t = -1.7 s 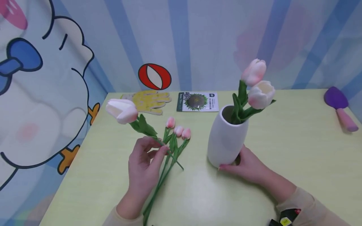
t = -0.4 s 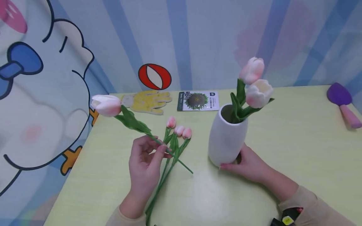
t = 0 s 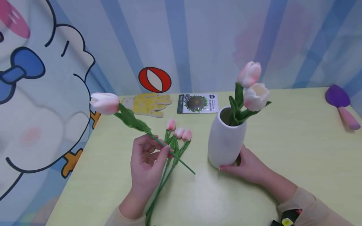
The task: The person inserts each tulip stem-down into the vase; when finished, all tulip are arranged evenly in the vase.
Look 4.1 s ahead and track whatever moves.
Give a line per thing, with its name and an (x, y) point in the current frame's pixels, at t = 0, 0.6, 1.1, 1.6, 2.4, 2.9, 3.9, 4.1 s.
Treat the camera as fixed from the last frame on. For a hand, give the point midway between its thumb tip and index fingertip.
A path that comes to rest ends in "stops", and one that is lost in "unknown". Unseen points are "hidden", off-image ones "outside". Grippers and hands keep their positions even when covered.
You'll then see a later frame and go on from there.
pale pink open tulip: (139, 126) (134, 104) (120, 79) (120, 71) (105, 73) (97, 81) (101, 87) (119, 91)
left hand: (163, 140) (162, 124) (158, 105) (160, 98) (154, 95) (152, 96) (160, 101) (170, 102)

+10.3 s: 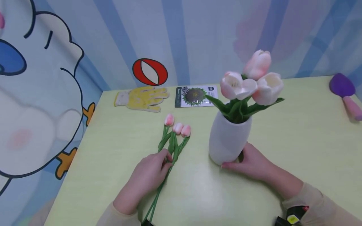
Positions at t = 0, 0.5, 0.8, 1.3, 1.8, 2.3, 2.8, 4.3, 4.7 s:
pink tulip with spread leaves: (171, 149) (171, 149) (168, 156) (166, 157) (168, 152) (169, 149) (178, 137) (166, 102) (151, 87)
left hand: (173, 159) (170, 156) (170, 155) (169, 151) (170, 149) (172, 142) (179, 134) (182, 121) (176, 110)

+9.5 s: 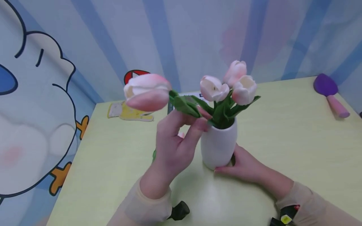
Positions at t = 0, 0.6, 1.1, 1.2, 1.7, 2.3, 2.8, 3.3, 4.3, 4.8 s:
pink tulip with spread leaves: (180, 102) (175, 106) (197, 110) (205, 111) (222, 112) (225, 118) stops
left hand: (204, 116) (190, 112) (201, 118) (204, 120) (213, 123) (213, 125) (208, 123) (179, 134) (170, 166) (171, 162)

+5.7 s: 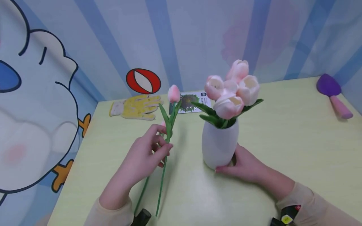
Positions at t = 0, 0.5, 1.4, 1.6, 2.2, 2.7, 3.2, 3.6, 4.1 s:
pink closed tulip: (167, 142) (169, 138) (160, 123) (156, 122) (111, 114) (97, 128) (76, 138) (72, 137) (106, 112)
left hand: (172, 139) (172, 134) (166, 133) (165, 134) (149, 128) (144, 128) (133, 127) (131, 125) (151, 114)

